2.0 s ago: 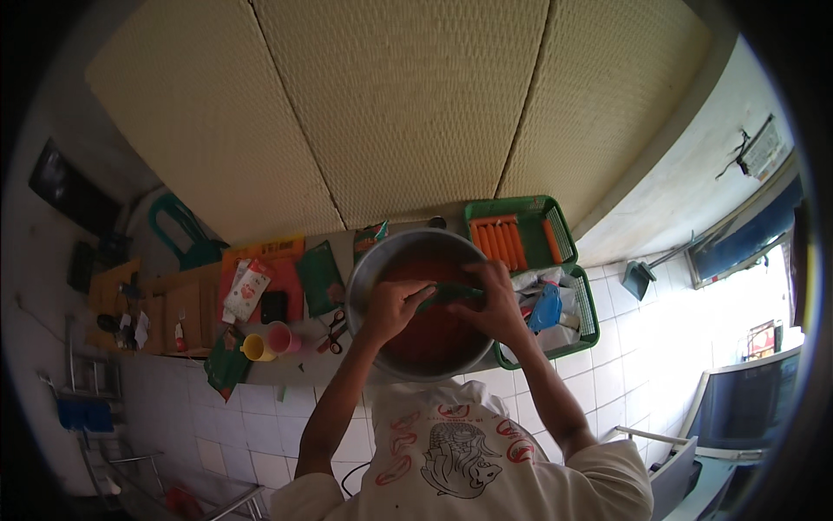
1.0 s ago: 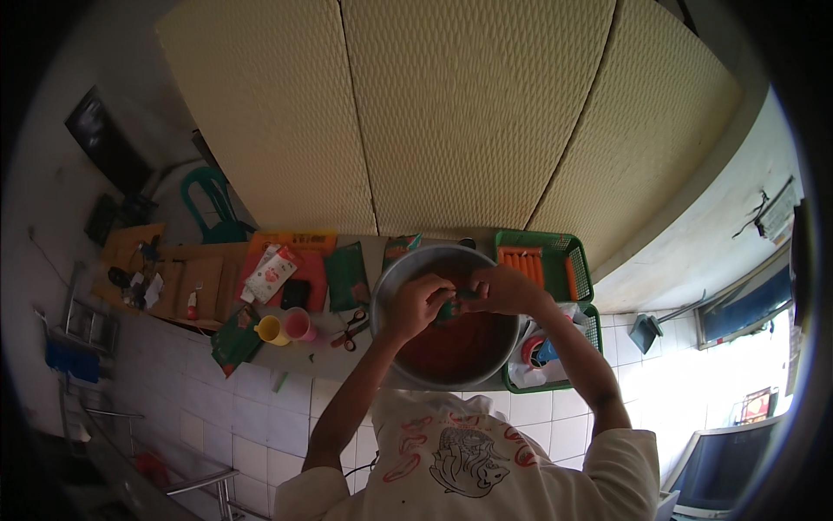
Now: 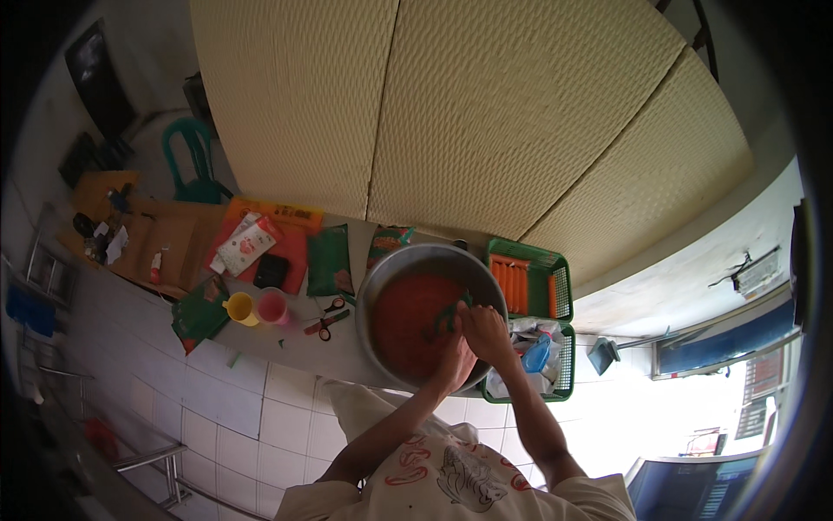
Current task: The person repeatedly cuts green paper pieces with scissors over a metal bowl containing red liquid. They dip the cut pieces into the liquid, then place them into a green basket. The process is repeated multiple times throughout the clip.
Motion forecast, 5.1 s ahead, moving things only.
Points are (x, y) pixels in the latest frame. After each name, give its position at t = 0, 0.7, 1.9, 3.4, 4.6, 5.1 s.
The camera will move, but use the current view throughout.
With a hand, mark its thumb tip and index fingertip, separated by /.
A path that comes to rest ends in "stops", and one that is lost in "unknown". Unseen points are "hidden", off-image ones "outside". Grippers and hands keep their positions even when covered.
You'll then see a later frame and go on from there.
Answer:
flattened green sauce pouch: (449, 319) (453, 333) (464, 360) (460, 364) (443, 331) (448, 341)
left hand: (456, 319)/(480, 312) (431, 322)/(452, 316) (447, 332)/(463, 332) (446, 332)/(455, 331) (463, 361)/(480, 345) (467, 362)/(482, 348)
right hand: (462, 314)/(465, 320) (457, 348)/(459, 360) (471, 383)/(473, 395) (481, 390)/(469, 370) (461, 378)/(461, 376) (471, 375)/(475, 364)

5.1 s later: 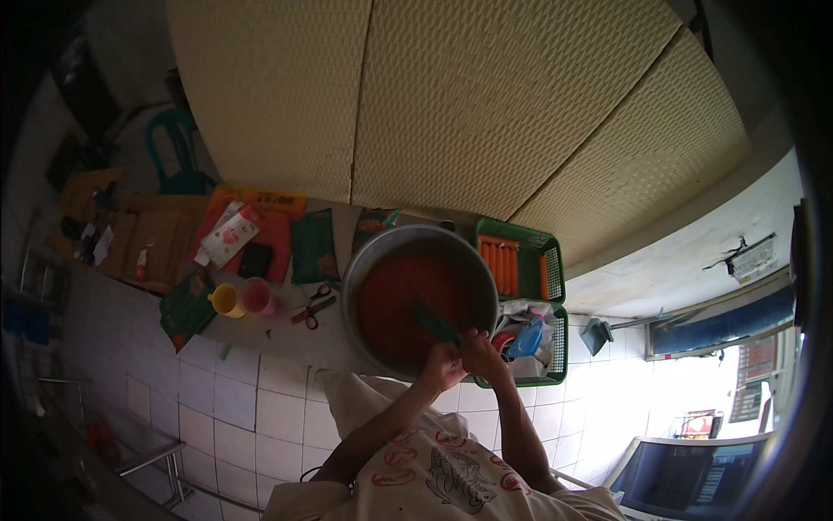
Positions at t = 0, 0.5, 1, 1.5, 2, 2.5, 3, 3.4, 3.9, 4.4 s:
flattened green sauce pouch: (437, 326) (428, 332) (441, 348) (441, 360) (449, 355) (435, 350) (439, 349) (450, 350) (440, 352) (441, 351)
left hand: (457, 347)/(471, 333) (442, 346)/(443, 349) (443, 333)/(443, 341) (432, 325)/(431, 335) (435, 325)/(443, 327) (434, 329)/(437, 333) (434, 323)/(436, 332) (441, 322)/(445, 336) (440, 335)/(447, 339) (442, 335)/(444, 340)
right hand: (461, 360)/(465, 349) (454, 366)/(449, 354) (460, 384)/(461, 385) (456, 401)/(458, 402) (462, 394)/(460, 401) (473, 341)/(461, 339) (431, 309)/(424, 317) (436, 306)/(433, 312) (442, 307)/(433, 312) (441, 318)/(432, 320)

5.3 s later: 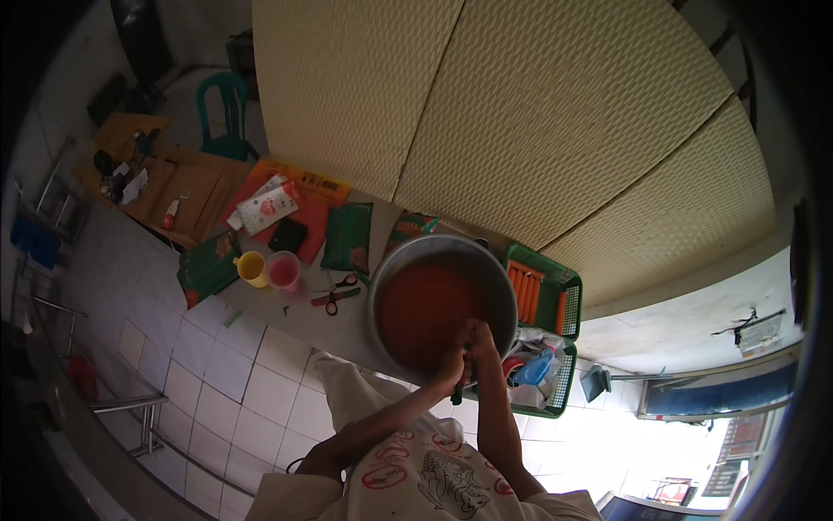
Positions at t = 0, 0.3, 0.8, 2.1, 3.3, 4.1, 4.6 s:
flattened green sauce pouch: (462, 371) (458, 363) (480, 357) (211, 265) (214, 263) (206, 262) (207, 259)
red and green packaging strip: (335, 297) (335, 297) (335, 297) (329, 298) (365, 279) (247, 234) hidden
left hand: (465, 348)/(462, 359) (464, 345)/(468, 354) (379, 354)/(394, 358) (205, 280)/(204, 244) (205, 295)/(199, 273) (184, 279)/(180, 266) (187, 291)/(184, 275)
right hand: (469, 318)/(470, 326) (457, 324)/(452, 332) (466, 312)/(470, 311) (326, 305)/(333, 301) (350, 296)/(355, 298) (249, 234)/(260, 234) (361, 262)/(372, 265)

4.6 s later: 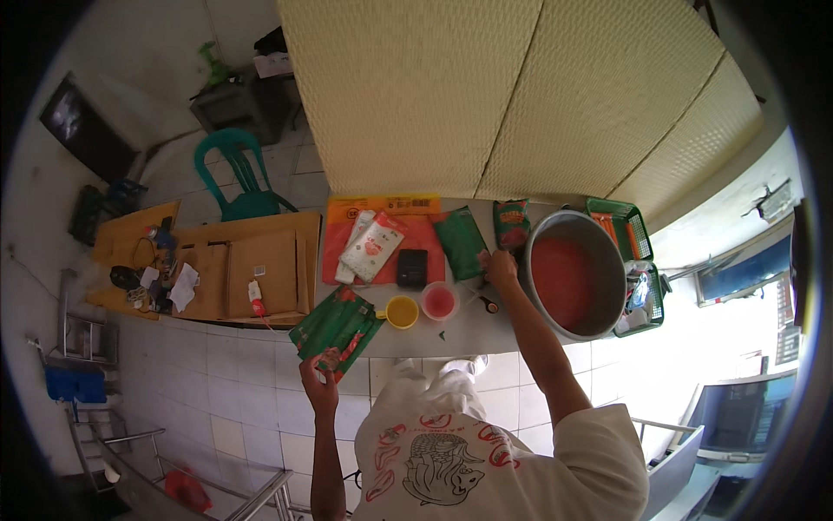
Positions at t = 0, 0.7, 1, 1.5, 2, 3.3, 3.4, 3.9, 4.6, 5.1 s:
full green sauce pouch: (462, 242) (462, 242) (462, 242) (462, 242) (462, 242) (462, 242) (462, 242) (462, 242) (459, 238) (479, 229)
green packaging strip: (493, 271) (383, 288) (353, 312) hidden hidden hidden hidden hidden hidden hidden
left hand: (328, 371)/(318, 358) (351, 378)/(349, 372) (362, 380)/(360, 375) (365, 367)/(362, 363) (347, 377)/(346, 372) (473, 274)/(472, 268) (473, 272)/(476, 264) (460, 282)/(464, 268) (452, 274)/(451, 270) (465, 229)/(468, 223)
right hand: (485, 266)/(494, 265) (404, 281)/(407, 280) (359, 305)/(366, 302) (451, 337)/(454, 339) (425, 345)/(428, 345) (552, 355)/(534, 351) (553, 352)/(534, 351) (573, 342)/(564, 350) (547, 367)/(544, 358) (501, 329)/(500, 322)

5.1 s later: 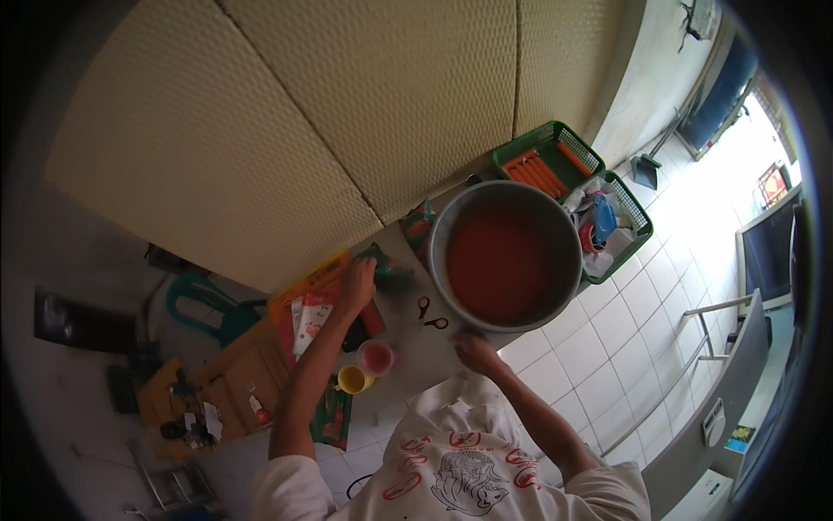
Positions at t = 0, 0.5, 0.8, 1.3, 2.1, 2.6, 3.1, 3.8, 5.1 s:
full green sauce pouch: (383, 268) (370, 264) (412, 321) (444, 354) (434, 364) (437, 363) (438, 362) (452, 352) (447, 354)
black and orange scissors: (428, 315) (426, 317) (473, 361) (482, 358) (455, 352) (460, 354) (480, 344) (481, 336) (498, 334)
left hand: (371, 275)/(370, 269) (358, 257)/(349, 258) (406, 319)/(396, 315) (433, 362)/(428, 356) (434, 363)/(438, 356) (423, 362)/(419, 358) (425, 359)/(422, 350) (446, 358)/(449, 340) (450, 348)/(450, 337)
right hand: (457, 345)/(454, 337) (435, 319)/(435, 318) (480, 372)/(474, 365) (476, 360)/(484, 343) (463, 355)/(457, 342) (466, 356)/(459, 344) (471, 348)/(479, 336) (482, 339)/(488, 328) (515, 346)/(506, 323)

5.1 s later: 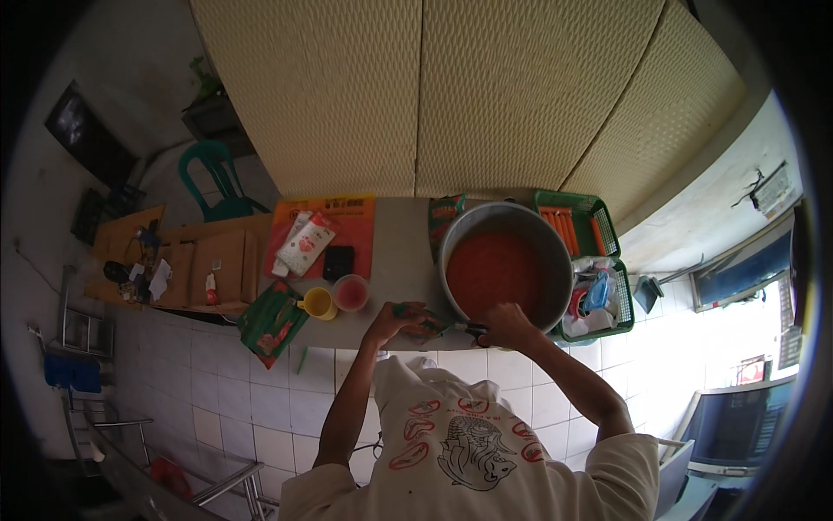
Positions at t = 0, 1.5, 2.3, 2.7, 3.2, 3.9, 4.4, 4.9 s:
full green sauce pouch: (418, 322) (434, 320) (436, 321) (441, 325) (432, 328) (430, 325) (431, 335) (487, 278)
black and orange scissors: (469, 330) (457, 318) (449, 312) (421, 294) (399, 270) stops
left hand: (422, 319)/(426, 312) (437, 322)/(439, 311) (442, 324)/(447, 311) (446, 323)/(449, 318) (436, 331)/(438, 324) (432, 325)/(438, 322) (428, 338)/(435, 333) (484, 292)/(482, 284)
right hand: (479, 347)/(480, 325) (468, 333)/(454, 291) (458, 326)/(435, 282) (436, 305)/(415, 274) (407, 277)/(412, 255) (405, 276)/(409, 270) (419, 358)/(442, 331) (481, 317)/(478, 302)

